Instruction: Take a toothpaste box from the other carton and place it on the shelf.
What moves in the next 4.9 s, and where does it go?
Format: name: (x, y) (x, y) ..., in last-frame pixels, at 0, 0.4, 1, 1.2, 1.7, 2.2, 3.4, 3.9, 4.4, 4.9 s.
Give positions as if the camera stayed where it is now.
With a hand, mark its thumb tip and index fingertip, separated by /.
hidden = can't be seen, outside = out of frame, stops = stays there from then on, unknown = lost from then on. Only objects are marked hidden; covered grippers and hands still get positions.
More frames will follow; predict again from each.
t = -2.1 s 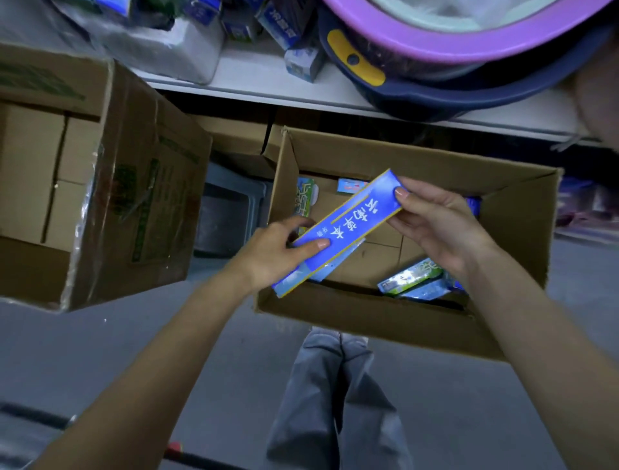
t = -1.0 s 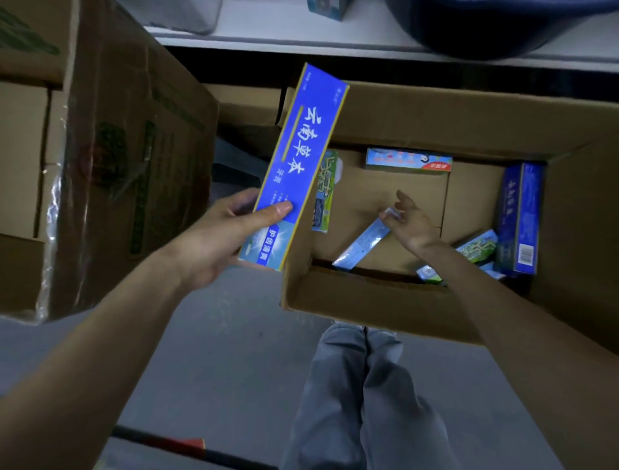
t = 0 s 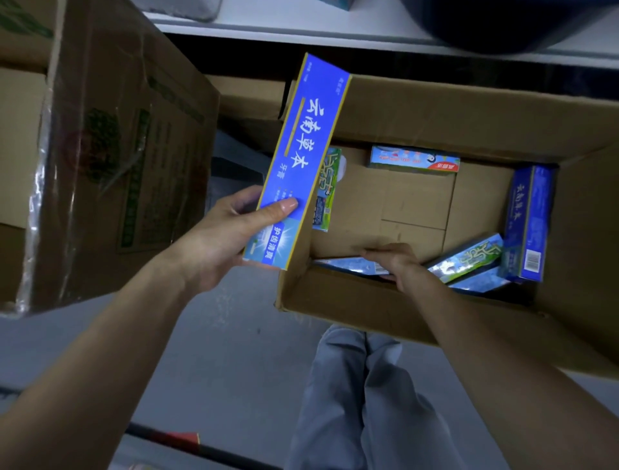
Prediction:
light blue Colgate kids toothpaste box: (356, 266) (383, 236) hidden hidden hidden hidden hidden hidden hidden hidden
left hand: (296, 205)/(300, 200) (312, 218)/(309, 212) unknown
right hand: (358, 251)/(369, 252) (415, 237)/(418, 239) unknown

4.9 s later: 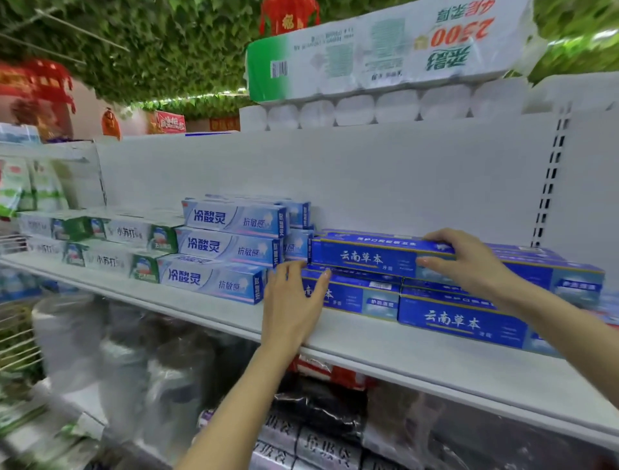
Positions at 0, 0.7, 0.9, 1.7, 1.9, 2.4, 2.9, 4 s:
dark blue Yunnan herbal toothpaste box: (382, 257) (363, 262) stops
left hand: (324, 271)/(305, 263) (334, 274)/(326, 255) (318, 324)/(328, 291) outside outside outside outside outside
right hand: (417, 258)/(419, 242) (399, 283)/(410, 260) (372, 332)/(385, 303) outside outside outside outside outside

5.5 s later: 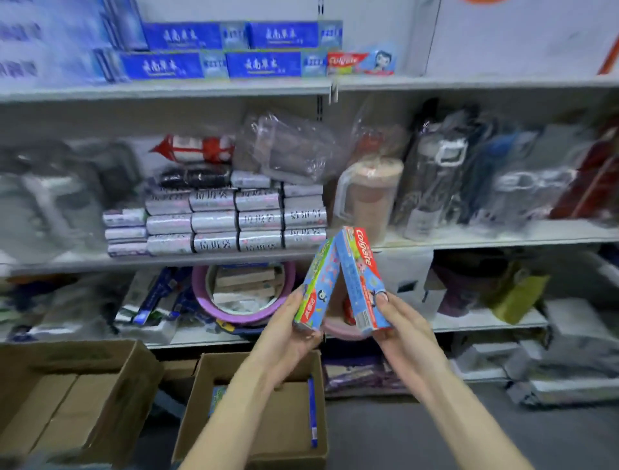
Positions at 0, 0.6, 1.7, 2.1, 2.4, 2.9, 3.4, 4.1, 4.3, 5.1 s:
light blue Colgate kids toothpaste box: (318, 284) (291, 92) (310, 11) (304, 11) (340, 18) (371, 48) (370, 60) (359, 43) (359, 43) hidden
light blue Colgate kids toothpaste box: (362, 279) outside (375, 14) (387, 11) outside outside outside hidden hidden hidden
left hand: (306, 290)/(318, 293) (289, 114)/(291, 113) (299, 17)/(303, 32) (292, 19)/(299, 29) (322, 15)/(329, 25) (336, 13)/(340, 41) (308, 32)/(316, 45) (253, 36)/(260, 44) (219, 57)/(220, 67) (166, 335)/(165, 329)
right hand: (373, 302)/(364, 297) (371, 66)/(376, 91) (384, 60)/(379, 53) (393, 55)/(392, 51) (397, 6)/outside (389, 61)/(393, 50) (388, 57)/(392, 42) (290, 58)/(298, 43) (251, 82)/(260, 66) (207, 330)/(217, 322)

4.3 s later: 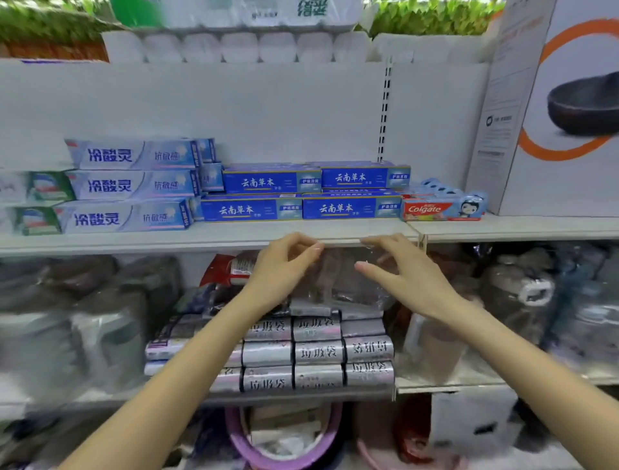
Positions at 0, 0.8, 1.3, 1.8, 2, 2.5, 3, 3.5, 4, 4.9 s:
left hand: (326, 243)/(324, 250) outside outside outside outside outside outside outside outside outside
right hand: (356, 265)/(358, 241) outside outside outside outside outside outside outside outside outside

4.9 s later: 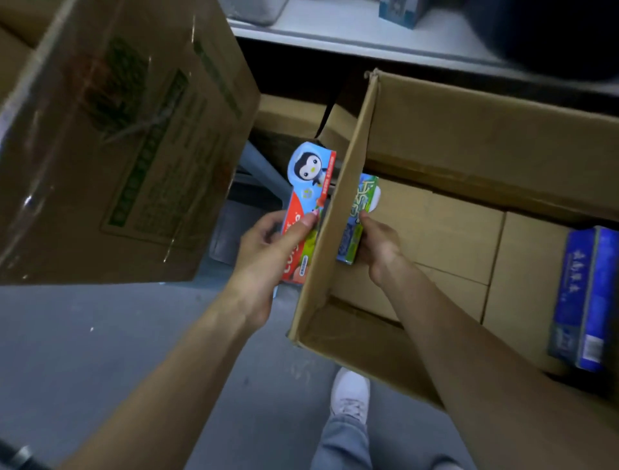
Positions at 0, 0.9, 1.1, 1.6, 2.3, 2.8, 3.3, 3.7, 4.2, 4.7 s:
light blue Colgate kids toothpaste box: (305, 213) (309, 201) (305, 199) (280, 208) hidden hidden hidden hidden hidden hidden
light blue Colgate kids toothpaste box: (358, 218) (358, 217) (358, 219) (424, 234) hidden hidden hidden hidden hidden hidden
left hand: (312, 214)/(306, 215) (319, 204)/(315, 203) (311, 202)/(308, 200) (288, 213)/(272, 200) unknown
right hand: (356, 214)/(350, 221) (370, 189)/(371, 197) (363, 185)/(364, 199) (450, 215)/(448, 225) unknown

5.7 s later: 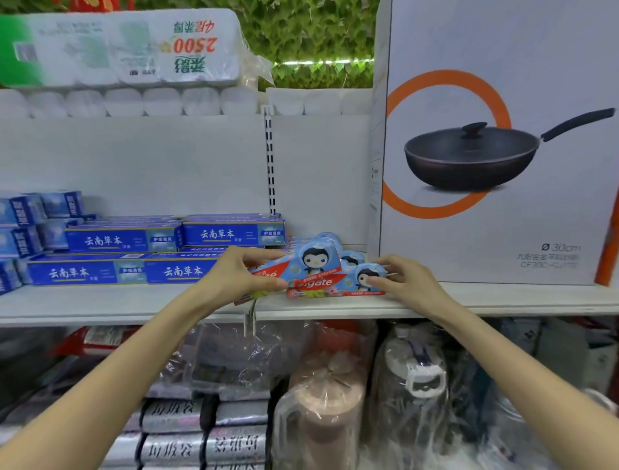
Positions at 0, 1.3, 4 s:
light blue Colgate kids toothpaste box: (288, 268) (270, 291) hidden
light blue Colgate kids toothpaste box: (340, 282) (315, 278) hidden
left hand: (287, 285)/(288, 260) (242, 293)/(238, 258) outside
right hand: (365, 279)/(367, 267) (345, 302)/(370, 265) outside

